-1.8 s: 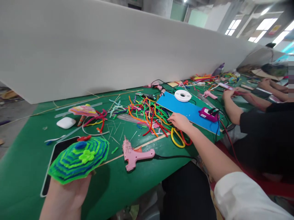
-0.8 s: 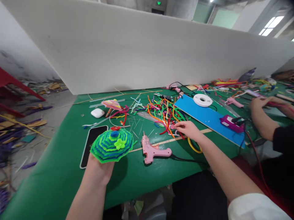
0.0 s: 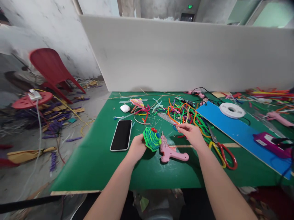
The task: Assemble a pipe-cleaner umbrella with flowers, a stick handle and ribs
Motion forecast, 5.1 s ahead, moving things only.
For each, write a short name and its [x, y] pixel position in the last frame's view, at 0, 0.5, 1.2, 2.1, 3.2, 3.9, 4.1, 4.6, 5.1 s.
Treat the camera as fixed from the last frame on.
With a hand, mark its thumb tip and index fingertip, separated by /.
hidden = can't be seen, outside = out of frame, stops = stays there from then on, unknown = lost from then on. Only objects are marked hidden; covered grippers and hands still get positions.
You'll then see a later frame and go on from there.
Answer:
green and blue pipe-cleaner umbrella: [152, 139] [147, 134] [148, 132] [169, 129] [144, 125] [140, 127] stops
pink hot glue gun: [170, 152] [170, 152] [167, 150] [210, 125] [183, 124] [177, 122] [177, 122] [174, 123] [173, 123]
left hand: [154, 143]/[156, 137] [145, 139]/[148, 135] [143, 137]/[143, 130] [176, 122]/[172, 114] [139, 125]/[143, 119] [136, 122]/[138, 122] stops
right hand: [177, 128]/[176, 126] [183, 130]/[180, 129] [175, 159]/[169, 149] [202, 130]/[200, 132] [181, 129]/[187, 137] [176, 128]/[186, 134] [176, 128]/[185, 133] [174, 129]/[184, 133] [173, 129]/[184, 133]

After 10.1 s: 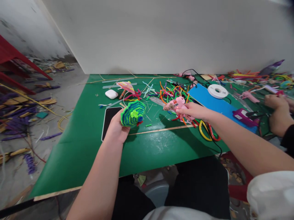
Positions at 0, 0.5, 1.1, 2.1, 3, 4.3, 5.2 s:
green and blue pipe-cleaner umbrella: [133, 114] [132, 112] [140, 108] [158, 126] [155, 128] hidden [156, 130]
pink hot glue gun: [177, 105] [180, 117] [180, 129] [200, 132] stops
left hand: [129, 109]/[130, 108] [124, 108]/[127, 108] [129, 108]/[129, 109] [150, 117]/[156, 114] [153, 124]/[149, 117] unknown
right hand: [176, 111]/[182, 117] [180, 124]/[181, 120] [185, 136]/[183, 127] [178, 116]/[174, 119] [186, 128]/[187, 125] [180, 136]/[183, 132] [190, 132]/[196, 122]

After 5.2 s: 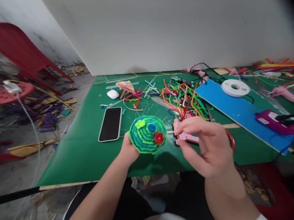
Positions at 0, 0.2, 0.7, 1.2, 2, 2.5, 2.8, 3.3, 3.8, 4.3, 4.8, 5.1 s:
green and blue pipe-cleaner umbrella: [148, 134] [139, 123] [145, 124] [151, 122] [146, 125] [136, 116] [135, 113] [134, 117] stops
orange pipe cleaner: hidden hidden hidden hidden hidden hidden hidden hidden hidden hidden [186, 106] [196, 102]
left hand: [150, 133]/[148, 126] [142, 123]/[139, 114] [150, 127]/[148, 119] [137, 116]/[141, 112] [142, 126]/[139, 109] [137, 111]/[134, 100] [136, 109]/[134, 100] [134, 109]/[131, 101] [128, 106]/[127, 100] [124, 107]/[123, 101] [125, 107]/[125, 102] [135, 114]/[131, 102]
right hand: [181, 142]/[184, 132] [181, 122]/[182, 112] [154, 128]/[154, 128] [157, 124]/[156, 125] [161, 124]/[162, 110] [200, 106]/[201, 100] [191, 110]/[190, 107] [182, 113]/[179, 110] [184, 109]/[175, 110] [197, 103]/[189, 99] [186, 118]/[188, 122] [203, 103]/[202, 105]

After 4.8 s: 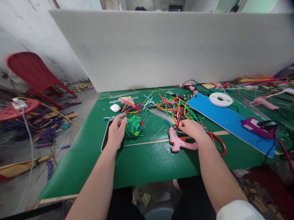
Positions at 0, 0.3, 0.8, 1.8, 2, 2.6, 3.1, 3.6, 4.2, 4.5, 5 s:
orange pipe cleaner: [179, 116] [187, 113] [186, 122] [182, 174] [178, 173] [175, 172] [181, 187] [176, 170] [164, 153] [163, 148] [158, 137]
left hand: [127, 119]/[127, 115] [135, 125]/[132, 114] [126, 120]/[124, 112] [167, 173]/[185, 159] [166, 172]/[177, 164] [167, 172]/[174, 166] [168, 180]/[176, 181] [166, 171]/[171, 172] [160, 155]/[164, 152] [159, 150]/[163, 148] [154, 141]/[156, 141]
right hand: [181, 127]/[182, 130] [192, 113]/[192, 115] unknown

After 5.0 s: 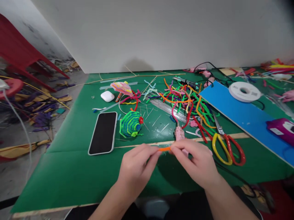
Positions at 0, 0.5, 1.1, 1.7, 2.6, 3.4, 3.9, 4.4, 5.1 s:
orange pipe cleaner: [164, 149] [163, 149] [162, 144] [167, 144] [168, 151] [169, 152] [168, 161] [167, 166] [163, 172]
left hand: [157, 153]/[161, 154] [161, 154]/[164, 155] [158, 145]/[161, 145] [161, 151]/[167, 143] [163, 155]/[171, 152] [163, 158]/[172, 156] [165, 158]/[173, 158] [164, 152]/[165, 153] [167, 154]/[170, 153]
right hand: [175, 148]/[171, 152] [173, 146]/[167, 144] [162, 150]/[163, 154] [167, 146]/[164, 145] [171, 147]/[174, 153] [172, 147]/[170, 150] [171, 148]/[170, 152] stops

